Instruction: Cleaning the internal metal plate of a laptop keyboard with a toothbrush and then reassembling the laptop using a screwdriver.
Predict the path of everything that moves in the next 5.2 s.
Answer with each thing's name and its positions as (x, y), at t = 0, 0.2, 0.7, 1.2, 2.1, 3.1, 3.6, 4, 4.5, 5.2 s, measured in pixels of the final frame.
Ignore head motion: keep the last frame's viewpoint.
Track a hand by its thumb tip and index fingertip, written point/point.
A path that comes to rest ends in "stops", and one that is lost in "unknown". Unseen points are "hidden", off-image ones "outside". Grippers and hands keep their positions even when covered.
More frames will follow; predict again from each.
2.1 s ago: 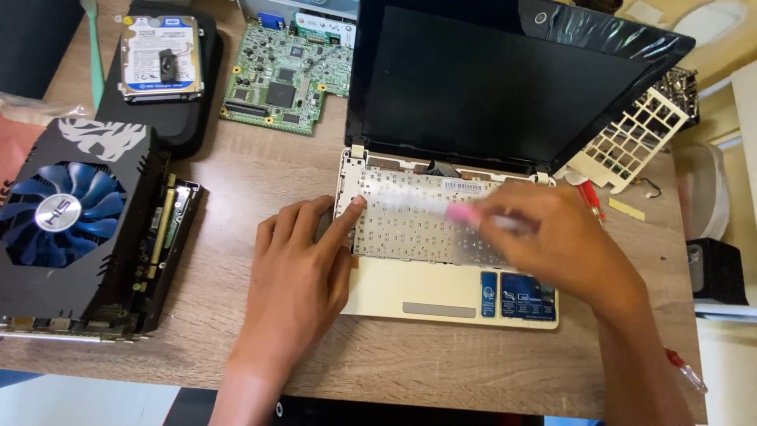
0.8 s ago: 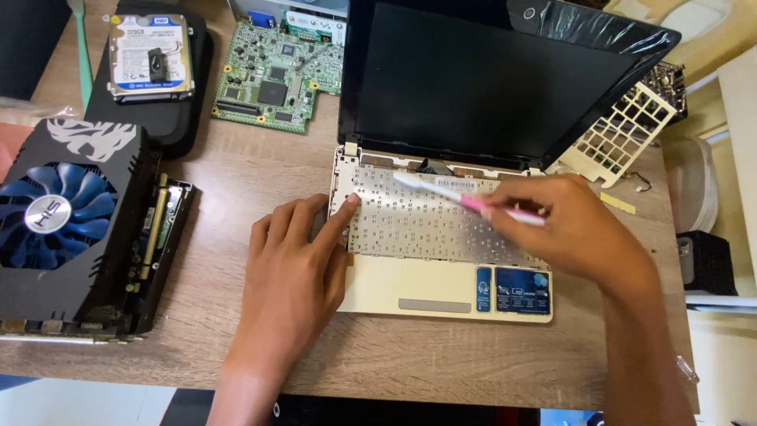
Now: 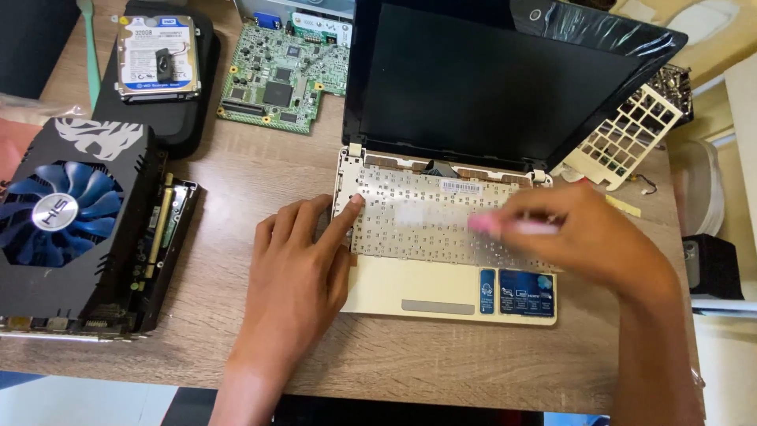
pink and white toothbrush: (477, 221) (472, 253) (488, 227) (490, 225) (483, 259) (503, 218) (507, 245) (509, 220) (511, 244) (515, 246)
right hand: (482, 228)/(483, 240) (486, 268)/(484, 269) (503, 245)/(494, 246) (506, 242)/(493, 235) (496, 273)/(490, 280) (524, 236)/(509, 230) (526, 252)/(520, 254) (528, 230)/(525, 234) (532, 256)/(525, 257) (535, 258)/(525, 260)

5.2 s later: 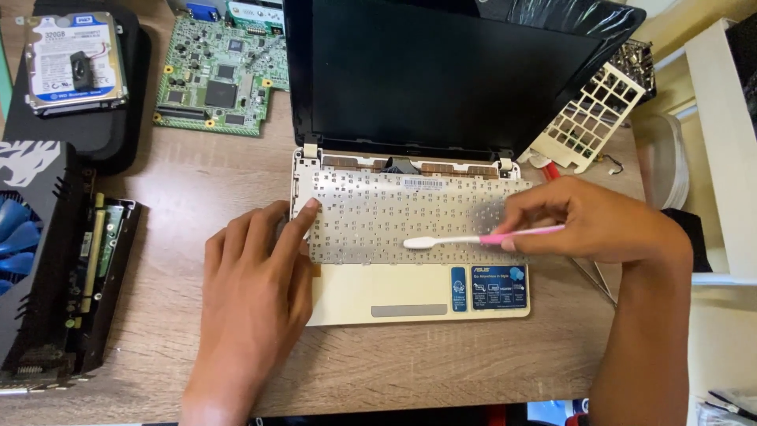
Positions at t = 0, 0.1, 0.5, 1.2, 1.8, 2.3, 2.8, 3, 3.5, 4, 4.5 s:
pink and white toothbrush: (485, 239) (485, 218) (492, 223) (498, 236) (508, 222) (530, 206) (537, 220) (518, 222) (549, 214) (564, 177) (557, 177)
left hand: (299, 257)/(310, 206) (299, 256)/(312, 205) (298, 255)/(311, 205) (324, 253)/(312, 206) (322, 251)/(312, 206) (322, 251)/(310, 206) (322, 254)/(310, 207) (322, 252)/(310, 206) (323, 254)/(311, 209) (324, 254)/(303, 206) (348, 278)/(308, 216)
right hand: (505, 250)/(496, 252) (505, 232)/(494, 230) (514, 239)/(501, 237) (517, 246)/(506, 248) (527, 237)/(515, 235) (533, 227)/(535, 207) (546, 244)/(540, 228) (527, 238)/(518, 224) (563, 231)/(556, 226) (546, 222)/(541, 206) (541, 213)/(561, 254)

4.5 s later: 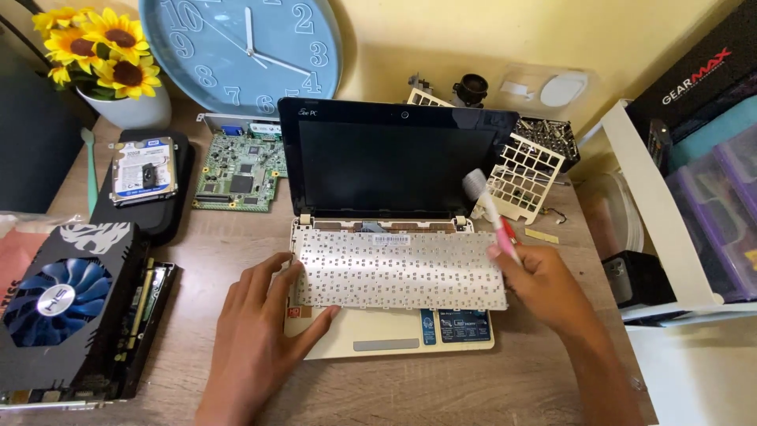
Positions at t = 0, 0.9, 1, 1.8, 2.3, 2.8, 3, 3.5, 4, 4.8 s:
pink and white toothbrush: (498, 225) (554, 231) (540, 232) (508, 234) (492, 231) (488, 229) (490, 228) (554, 203) stops
white laptop keyboard with metal back plate: (399, 269) (398, 279) (395, 277) (384, 268) (384, 264) (382, 260) (383, 259) (412, 199) (414, 199) (419, 208)
thin white ribbon cable: hidden hidden hidden hidden hidden hidden hidden (376, 285) (381, 291) (354, 287)
left hand: (334, 314)/(301, 265) (262, 299)/(262, 281) (265, 293)/(259, 279) (277, 277)/(266, 278) (284, 277)/(278, 258) (282, 280)/(272, 245) (283, 278)/(272, 244) (327, 308)/(315, 280) (338, 290)/(338, 290) (281, 279)/(274, 264)
right hand: (491, 254)/(512, 287) (509, 248)/(492, 262) (509, 243)/(489, 272) (482, 264)/(475, 254) (474, 260)/(467, 251) (471, 260)/(465, 254) (473, 259)/(466, 252) (525, 243)/(515, 223) (528, 241)/(520, 222) (529, 238)/(523, 224)

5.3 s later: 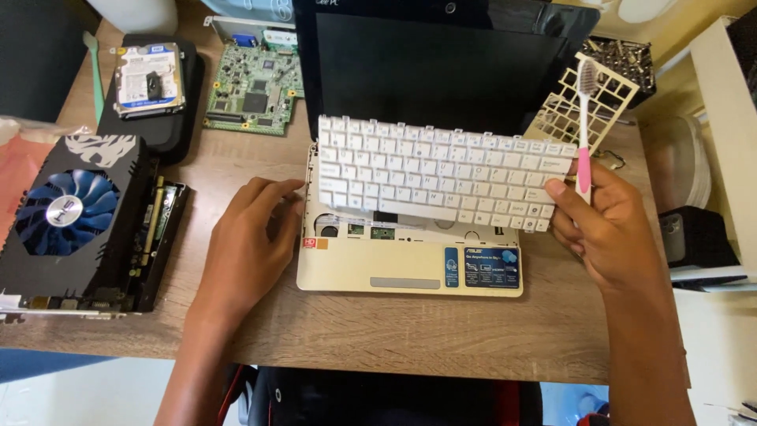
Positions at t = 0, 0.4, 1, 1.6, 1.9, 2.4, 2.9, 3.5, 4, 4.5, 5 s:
pink and white toothbrush: (583, 144) (545, 159) (530, 163) (529, 165) (523, 166) (522, 165) (519, 165) (516, 164) (529, 155) (511, 162) (518, 159)
white laptop keyboard with metal back plate: (440, 174) (418, 194) (414, 194) (415, 196) stops
left hand: (298, 208)/(302, 182) (301, 203)/(305, 183) (310, 206)/(308, 197) (313, 207)/(310, 202) (313, 207)/(308, 208) (313, 207)/(303, 214) (309, 211)/(308, 163) (313, 205)/(315, 150) (317, 207)/(318, 153) (318, 209)/(317, 155) (328, 211)/(320, 159)
right hand: (550, 184)/(542, 173) (521, 199)/(511, 190) (514, 197)/(504, 181) (508, 201)/(506, 176) (505, 199)/(506, 165) (507, 198)/(514, 157) (504, 200)/(509, 161) (505, 197)/(508, 159) (508, 195)/(513, 154) (505, 201)/(506, 163) (496, 200)/(504, 167)

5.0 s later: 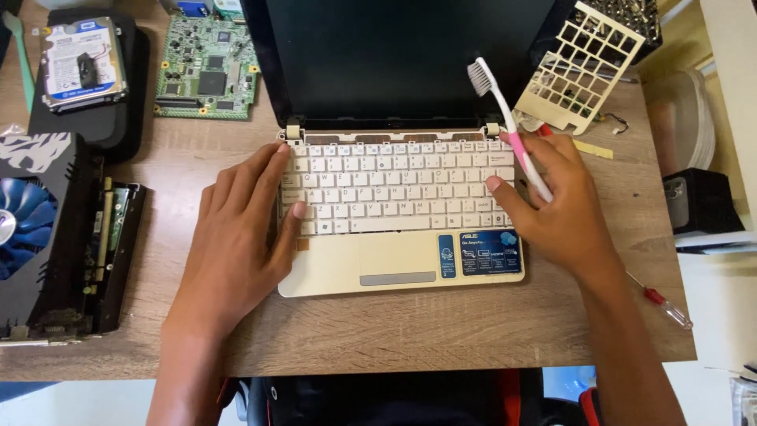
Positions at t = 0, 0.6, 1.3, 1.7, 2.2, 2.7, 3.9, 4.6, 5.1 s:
pink and white toothbrush: (512, 133) (634, 166) (532, 179) stops
screwdriver with solid red handle: (545, 131) (545, 131) (581, 178) (606, 152) outside (276, 5) (248, 33) (248, 31) (233, 33)
left hand: (302, 208)/(288, 148) (300, 215)/(308, 179) (303, 219)/(311, 181) (300, 221)/(310, 181) (265, 73)/(292, 53) (279, 121)/(285, 105) outside outside outside
right hand: (490, 181)/(498, 142) (632, 199)/(614, 193) (584, 196)/(589, 197) (604, 183)/(597, 181) outside (262, 42)/(269, 9) (235, 72)/(238, 34) (260, 83)/(230, 49) (257, 81)/(233, 70)

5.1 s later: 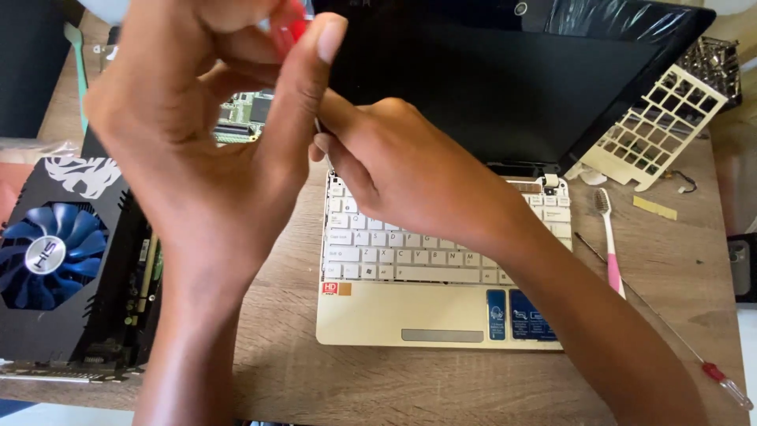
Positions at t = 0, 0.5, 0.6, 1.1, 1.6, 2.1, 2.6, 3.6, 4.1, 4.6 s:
screwdriver with solid red handle: (307, 89) (280, 98) (302, 93) (307, 82) (314, 92) (314, 86) (324, 79) (344, 68) (347, 82) (358, 55)
left hand: (286, 10)/(255, 10) (242, 66)/(254, 42) (263, 80)/(299, 54) (304, 94)/(308, 114) (334, 115)/(321, 102) (326, 102)/(304, 132) (315, 121)/(324, 121) (313, 183)/(314, 174) (317, 188)/(320, 179) (312, 179)/(293, 196)
right hand: (326, 138)/(302, 125) (309, 152)/(318, 161) (323, 153)/(324, 152) (320, 147)/(339, 162) (311, 145)/(336, 157) (316, 158)/(315, 146) (324, 153)/(324, 156) (322, 137)/(323, 154) (330, 143)/(314, 146) (337, 141)/(324, 134)

